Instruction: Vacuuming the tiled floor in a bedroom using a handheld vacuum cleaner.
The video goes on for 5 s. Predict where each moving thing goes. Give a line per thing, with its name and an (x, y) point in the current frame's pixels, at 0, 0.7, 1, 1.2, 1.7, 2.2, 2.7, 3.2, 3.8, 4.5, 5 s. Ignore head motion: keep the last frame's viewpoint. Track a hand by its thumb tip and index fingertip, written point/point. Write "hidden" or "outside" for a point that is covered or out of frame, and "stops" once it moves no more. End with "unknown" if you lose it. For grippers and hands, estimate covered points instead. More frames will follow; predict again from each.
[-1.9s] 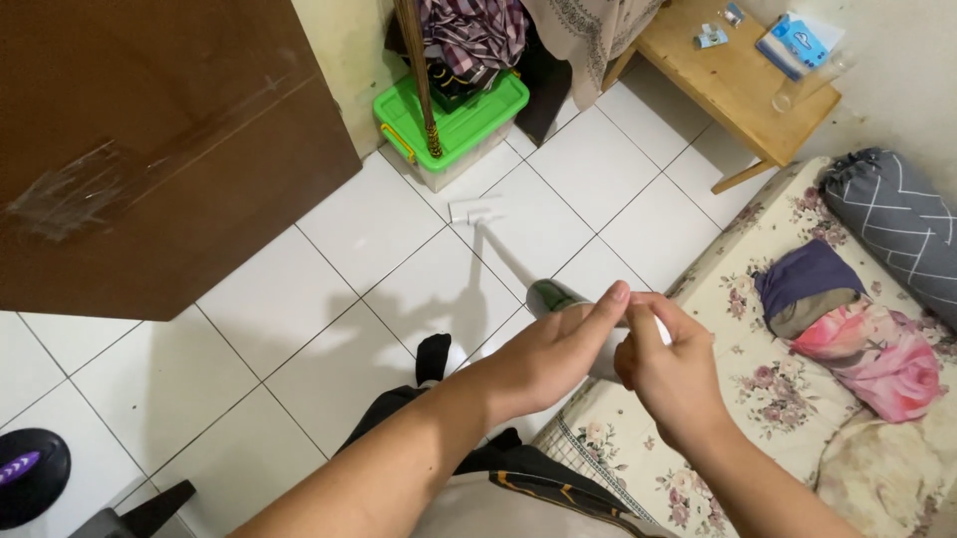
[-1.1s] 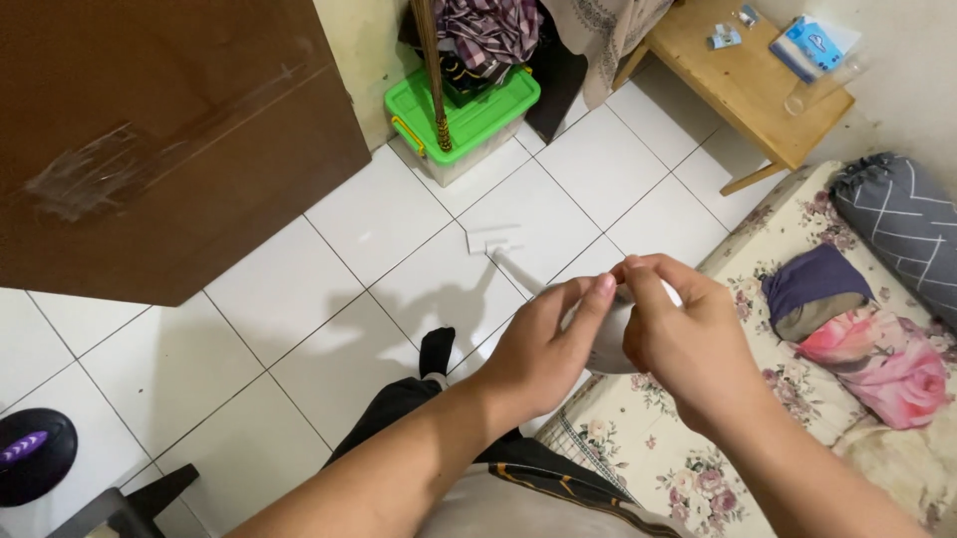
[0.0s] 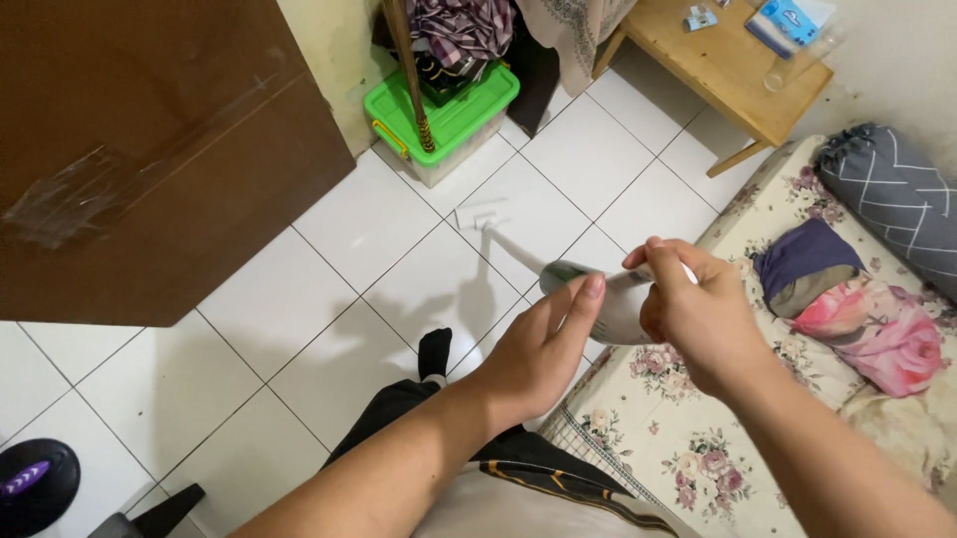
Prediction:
white stick vacuum cleaner: (559, 278) (548, 290) (548, 279) (551, 276) (534, 262) (515, 310) (518, 265) (515, 259) (569, 241) (695, 207) (737, 209)
left hand: (595, 282)/(618, 287) (590, 279)/(617, 288) (590, 278)/(612, 287) (586, 273)/(605, 280) (574, 259)/(585, 279) (535, 255)/(547, 300) (498, 321)/(528, 315) (488, 345)/(537, 297) (564, 313)/(598, 279) (699, 275)/(705, 237) (759, 269)/(762, 245)
right hand: (657, 241)/(630, 267) (615, 266)/(596, 288) (605, 270)/(589, 290) (605, 260)/(587, 281) (576, 270)/(566, 277) (547, 273)/(529, 293) (541, 247)/(519, 279) (559, 265)/(534, 277) (625, 272)/(615, 276) (759, 228)/(741, 240) (787, 240)/(767, 249)

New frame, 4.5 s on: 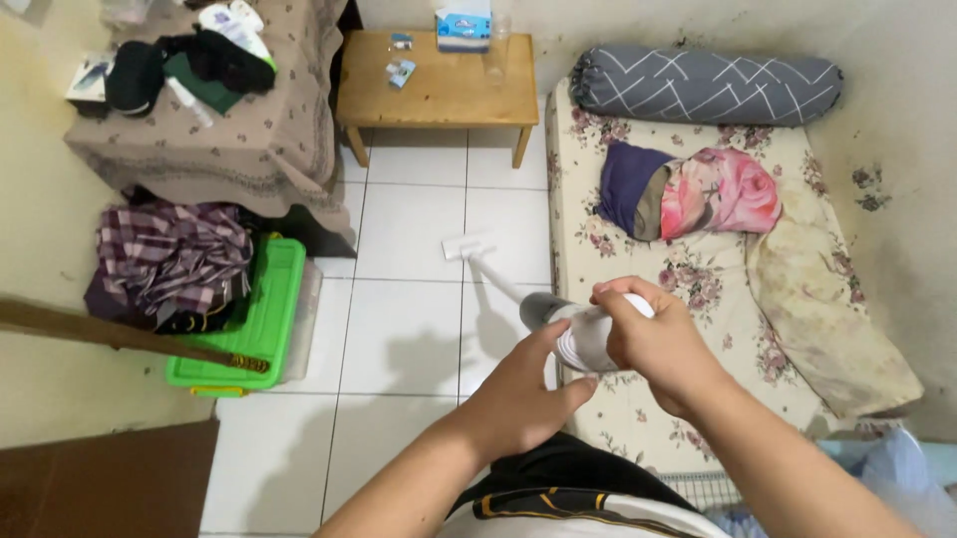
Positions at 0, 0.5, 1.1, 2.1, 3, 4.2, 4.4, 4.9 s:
white stick vacuum cleaner: (540, 311) (569, 283) (572, 253) (497, 249) (365, 208) (468, 210) (494, 206) (540, 200)
left hand: (592, 383)/(567, 322) (627, 335)/(609, 286) (623, 308)/(592, 258) (533, 303)/(522, 235) (407, 283)/(423, 224) (512, 276)/(518, 229) (539, 286)/(525, 230) (596, 272)/(583, 205)
right hand: (597, 291)/(593, 303) (622, 278)/(615, 290) (614, 253)/(605, 267) (494, 203)/(493, 229) (397, 202)/(402, 222) (509, 206)/(505, 221) (530, 198)/(522, 213) (573, 203)/(563, 213)

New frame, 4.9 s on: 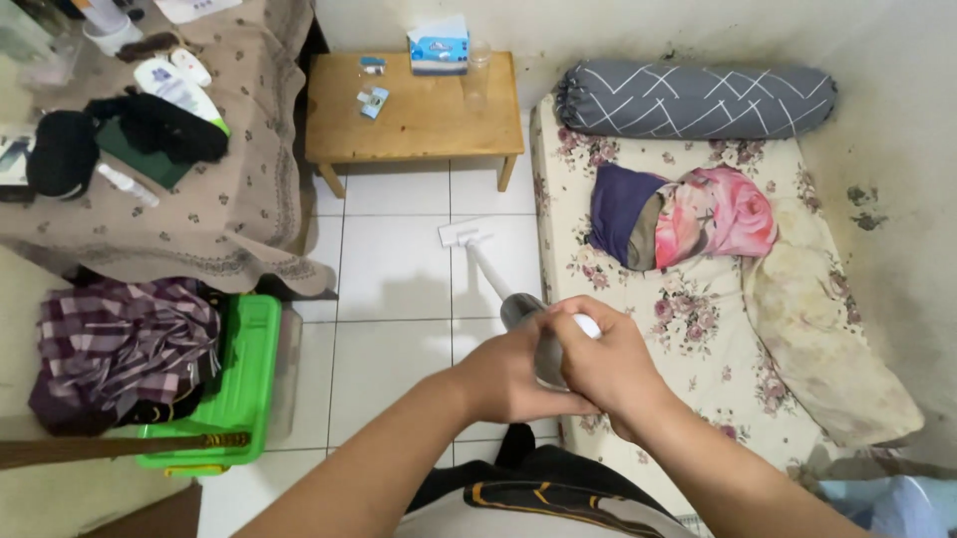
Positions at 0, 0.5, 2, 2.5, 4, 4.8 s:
white stick vacuum cleaner: (520, 311) (532, 320) (549, 361) (545, 368) (502, 350) (512, 320)
left hand: (587, 416)/(570, 310) (601, 427)/(582, 358) (557, 445)/(537, 387) (552, 455)/(536, 415) (561, 448)/(552, 377) (541, 392)/(527, 322)
right hand: (558, 314)/(547, 321) (539, 337)/(541, 346) (543, 310)/(534, 342) (552, 326)/(536, 355) (521, 365)/(524, 324) (545, 358)/(540, 352)

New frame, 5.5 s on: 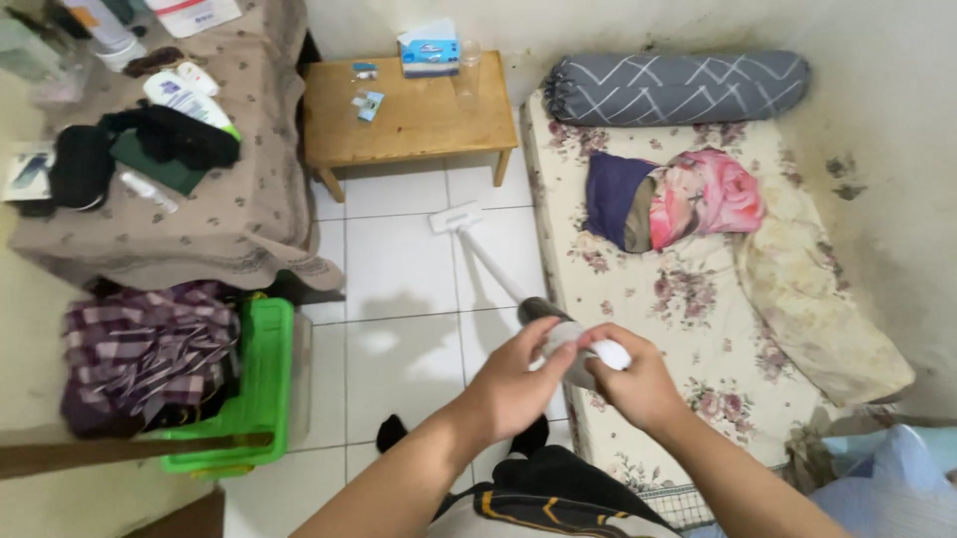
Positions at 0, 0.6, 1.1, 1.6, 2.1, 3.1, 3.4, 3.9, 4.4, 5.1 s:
white stick vacuum cleaner: (537, 314) (542, 306) (538, 314) (564, 317) (595, 334) (646, 342) (665, 335) (658, 296) (648, 276) (619, 283)
left hand: (573, 347)/(557, 321) (560, 320)/(581, 335) (588, 416)/(584, 346) (589, 411)/(582, 359) (601, 414)/(590, 376) (671, 424)/(650, 339) (676, 409)/(653, 335) (670, 384)/(644, 316) (649, 359)/(634, 301) (612, 362)/(600, 298)
right hand: (589, 360)/(582, 347) (580, 348)/(574, 339) (546, 341)/(545, 333) (576, 323)/(573, 325) (584, 331)/(584, 314) (675, 334)/(653, 320) (668, 375)/(656, 313) (662, 314)/(649, 266) (650, 281)/(642, 252) (625, 280)/(634, 241)

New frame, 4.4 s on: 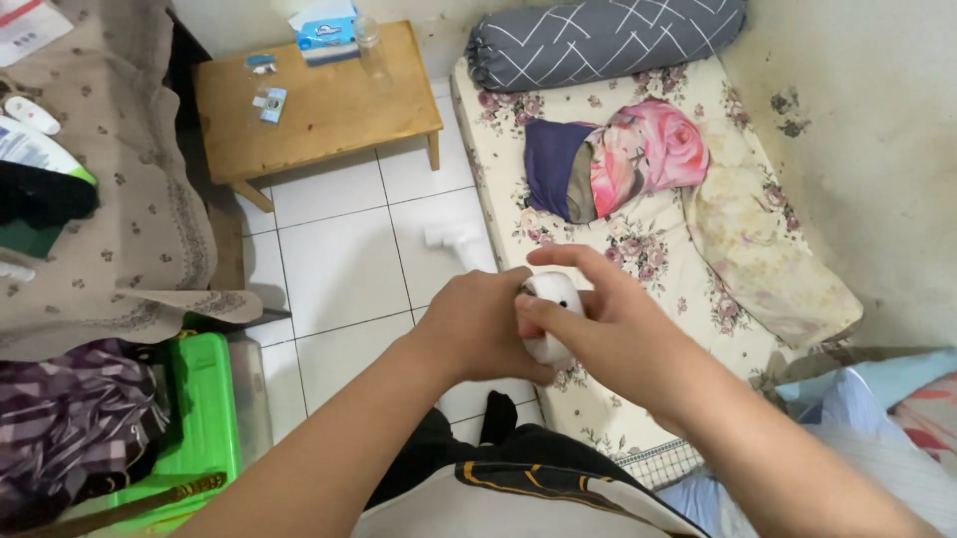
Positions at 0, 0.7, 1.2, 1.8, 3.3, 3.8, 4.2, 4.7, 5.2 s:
white stick vacuum cleaner: (535, 291) (510, 301) (490, 292) (490, 313) (524, 305) (507, 312) (474, 323) (414, 321) (341, 332)
left hand: (549, 379)/(535, 312) (515, 384)/(502, 313) (501, 367)/(489, 306) (488, 392)/(488, 306) (547, 402)/(512, 313) (534, 390)/(504, 298) (503, 388)/(474, 303) (438, 402)/(427, 314) (371, 418)/(356, 346)
right hand: (525, 309)/(524, 268) (501, 308)/(520, 253) (492, 314)/(499, 249) (488, 335)/(494, 292) (533, 270)/(522, 257) (506, 275)/(494, 264) (468, 303)/(468, 279) (410, 292)/(410, 278) (328, 296)/(322, 315)

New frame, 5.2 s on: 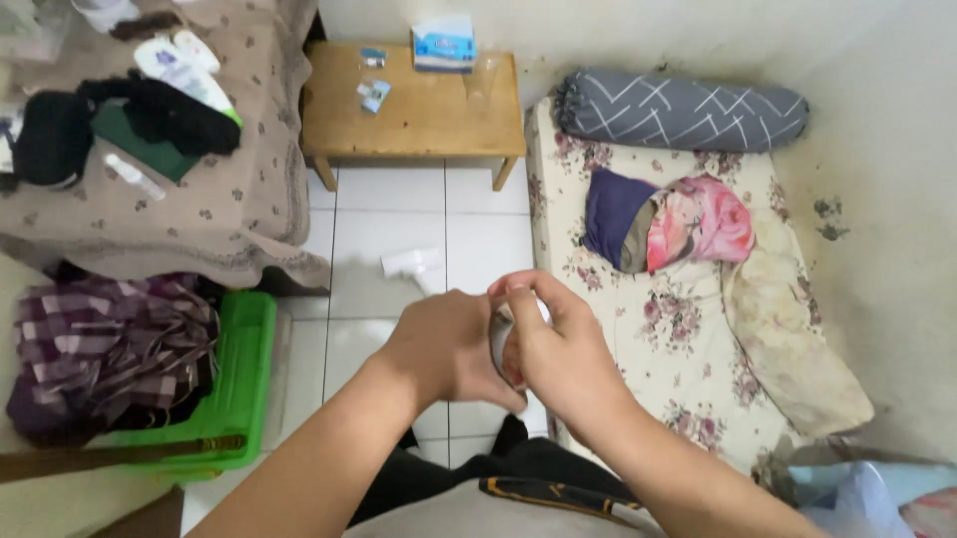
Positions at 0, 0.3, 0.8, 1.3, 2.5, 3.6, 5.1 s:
white stick vacuum cleaner: (499, 324) (484, 321) (420, 302) (482, 321) (502, 308) (499, 318) (502, 331)
left hand: (512, 411)/(489, 341) (493, 394)/(474, 330) (480, 396)/(469, 319) (514, 382)/(487, 308) (532, 367)/(499, 320) (526, 381)/(495, 335) (540, 398)/(498, 358)
right hand: (513, 288)/(492, 304) (499, 289)/(477, 304) (482, 290)/(464, 318) (508, 259)/(480, 299) (499, 266)/(493, 294) (496, 282)/(489, 312) (486, 290)/(484, 322)

